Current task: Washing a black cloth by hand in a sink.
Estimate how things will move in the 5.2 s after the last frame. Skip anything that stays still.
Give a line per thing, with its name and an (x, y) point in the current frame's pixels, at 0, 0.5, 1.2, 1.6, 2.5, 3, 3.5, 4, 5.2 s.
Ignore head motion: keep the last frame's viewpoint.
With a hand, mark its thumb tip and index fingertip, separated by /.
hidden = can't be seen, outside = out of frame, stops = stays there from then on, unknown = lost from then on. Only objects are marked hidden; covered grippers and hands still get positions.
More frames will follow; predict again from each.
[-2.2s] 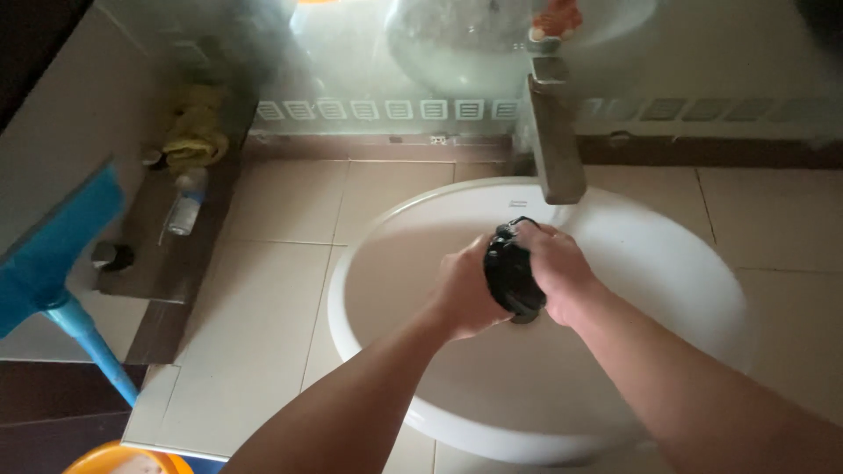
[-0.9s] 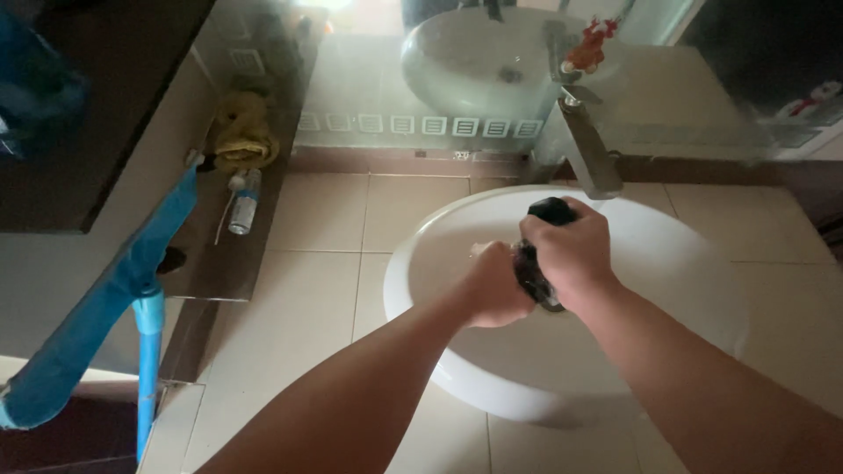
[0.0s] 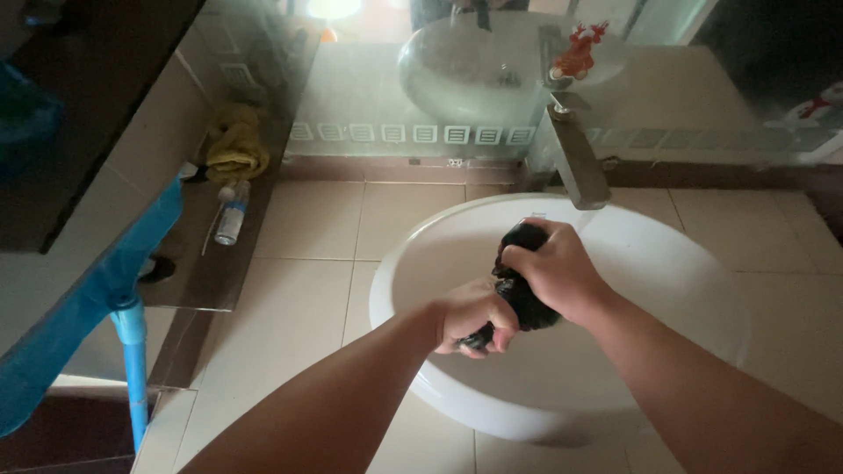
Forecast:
black cloth: (519, 287) (496, 265) (381, 145) (422, 200) (449, 202) (435, 206) (276, 213) (421, 205) (294, 275)
left hand: (505, 342)/(502, 327) (505, 302)/(470, 237) (342, 110)/(375, 109) (413, 216)/(418, 194) (423, 250)/(466, 221) (417, 229)/(421, 209) (285, 238)/(246, 233) (436, 232)/(433, 220) (326, 312)/(311, 284)
right hand: (510, 258)/(509, 259) (514, 234)/(511, 230) (466, 229)/(465, 189) (473, 255)/(464, 200) (460, 247)/(466, 208) (464, 247)/(471, 206) (458, 250)/(471, 210) (461, 255)/(468, 213) (445, 268)/(448, 234)

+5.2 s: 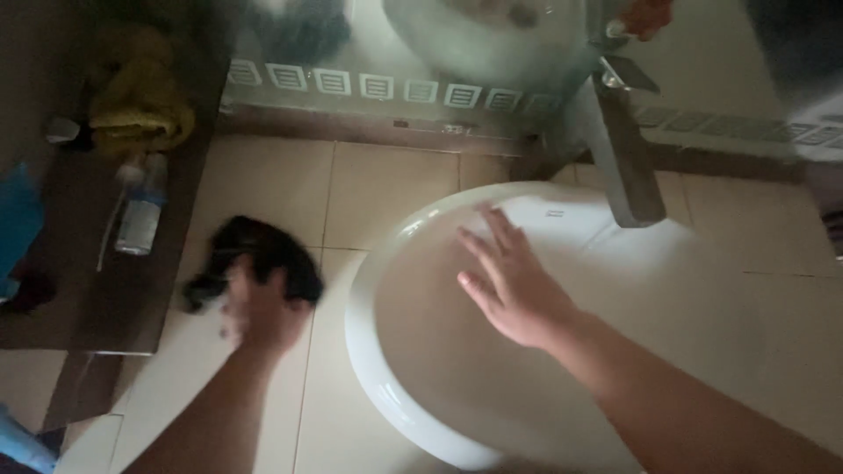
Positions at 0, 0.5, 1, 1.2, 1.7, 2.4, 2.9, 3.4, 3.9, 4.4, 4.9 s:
black cloth: (256, 261) (304, 302) (160, 400) (215, 388) (303, 427) outside (353, 427) (432, 466) outside (497, 457) (593, 411)
left hand: (299, 303)/(277, 270) (305, 354)/(286, 315) (191, 437)/(103, 403) (285, 428)/(243, 385) outside/(319, 428) outside/(210, 471) outside/(367, 418) outside/(447, 433) outside/(585, 473) (509, 455)/(473, 427) (633, 443)/(597, 397)
right hand: (462, 278)/(463, 232) (446, 348)/(434, 305) (430, 395)/(422, 348) (431, 408)/(424, 362) (408, 438)/(405, 391) (402, 449)/(397, 402) (558, 442)/(548, 400) outside/(725, 441) outside outside outside

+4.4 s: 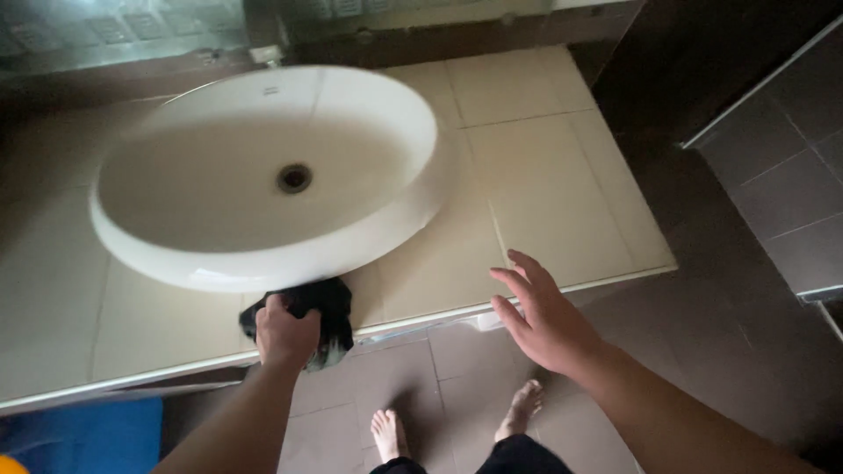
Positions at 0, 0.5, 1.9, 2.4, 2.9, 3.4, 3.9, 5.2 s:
black cloth: (308, 316) (406, 267) (481, 222) (460, 168) (383, 115) (412, 120) (571, 132) (510, 239)
left hand: (314, 309)/(284, 296) (451, 288)/(415, 258) (496, 239)/(453, 216) (482, 180)/(453, 161) (422, 146)/(393, 137) (450, 128)/(430, 120) (586, 170)/(589, 139) (508, 267)/(491, 231)
right hand: (495, 304)/(496, 273) (624, 278)/(622, 247) (589, 176)/(581, 155) (589, 126)/(581, 105) (568, 94)/(557, 78) (585, 86)/(575, 71) (632, 100)/(627, 86) (639, 206)/(636, 180)

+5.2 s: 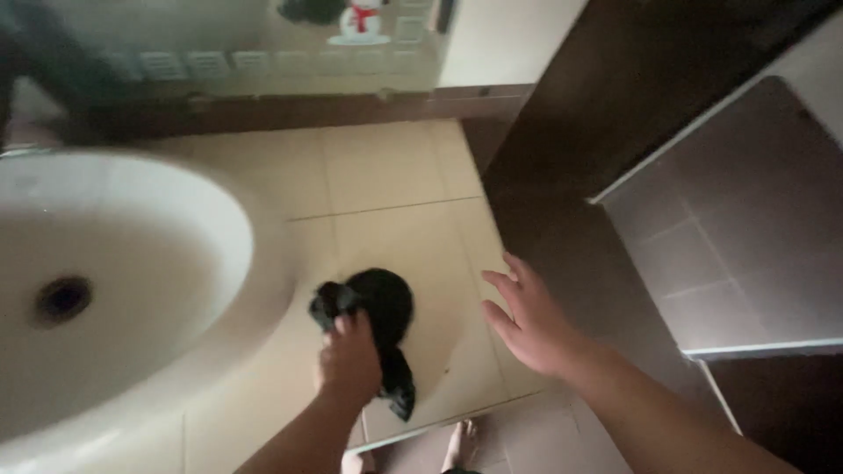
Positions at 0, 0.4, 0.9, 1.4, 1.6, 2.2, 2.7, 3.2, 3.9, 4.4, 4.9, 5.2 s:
black cloth: (374, 321) (311, 334) (471, 313) (341, 379) (237, 420) outside (67, 373) (98, 337) (115, 243) outside outside (157, 198)
left hand: (369, 355)/(354, 312) (327, 373)/(307, 322) (495, 361)/(495, 325) (330, 419)/(327, 382) (235, 462)/(219, 430) outside (97, 372)/(75, 332) (176, 322)/(145, 288) (128, 246)/(131, 195) outside (60, 245)/(25, 195) (204, 237)/(202, 194)
right hand: (485, 307)/(488, 274) (516, 326)/(516, 291) (605, 335)/(600, 302) (516, 334)/(505, 295) (462, 342)/(452, 298) (191, 430)/(193, 367) (207, 377)/(217, 321) (199, 313)/(196, 277) (194, 295)/(198, 262) (73, 235)/(83, 182) (123, 235)/(134, 187) (226, 251)/(233, 201)

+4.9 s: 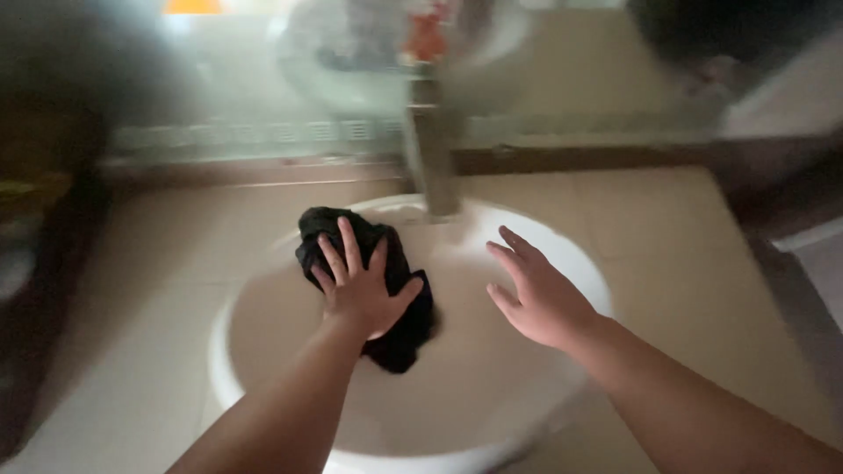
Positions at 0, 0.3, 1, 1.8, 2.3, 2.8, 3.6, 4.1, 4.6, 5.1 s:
black cloth: (371, 284) (477, 248) (349, 297) (522, 329) (364, 350) (424, 369) (343, 333) (504, 356) (396, 363) (548, 376)
left hand: (422, 287)/(383, 238) (524, 290)/(507, 246) (372, 311)/(363, 274) (578, 361)/(520, 308) (380, 388)/(340, 336) (470, 420)/(426, 350) (376, 375)/(348, 312) (522, 395)/(484, 336) (410, 396)/(380, 349) (563, 430)/(529, 355)
right hand: (492, 289)/(490, 245) (571, 312)/(574, 265) (565, 318)/(557, 272) (569, 342)/(558, 308) (513, 344)/(507, 312) (475, 367)/(473, 332) (509, 367)/(505, 335) (570, 369)/(562, 326) (602, 359)/(573, 337) (613, 350)/(578, 334)

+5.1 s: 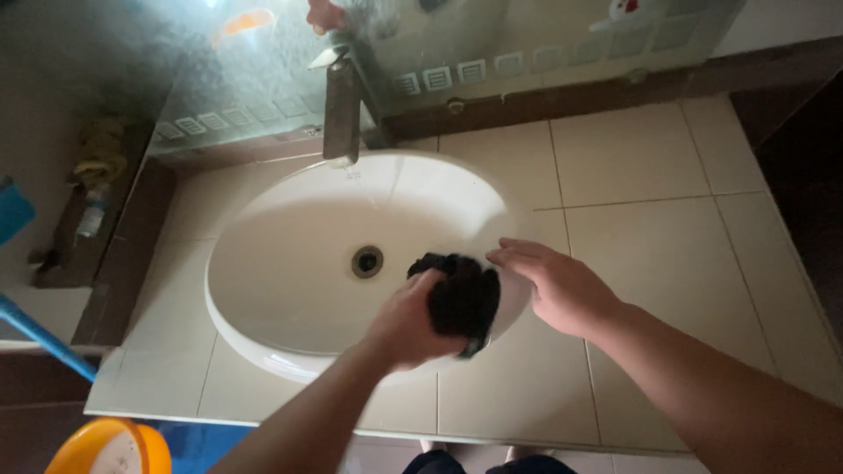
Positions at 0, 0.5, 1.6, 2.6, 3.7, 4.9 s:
black cloth: (458, 298) (394, 328) (374, 317) (345, 293) (411, 157) (496, 179)
left hand: (463, 343)/(446, 280) (402, 391)/(386, 292) (363, 382)/(365, 285) (363, 323)/(350, 284) (398, 199)/(381, 138) (477, 223)/(490, 144)
right hand: (530, 279)/(492, 261) (541, 276)/(498, 255) (399, 327)/(403, 284) (393, 302)/(410, 290) (461, 226)/(466, 218) (564, 228)/(566, 219)

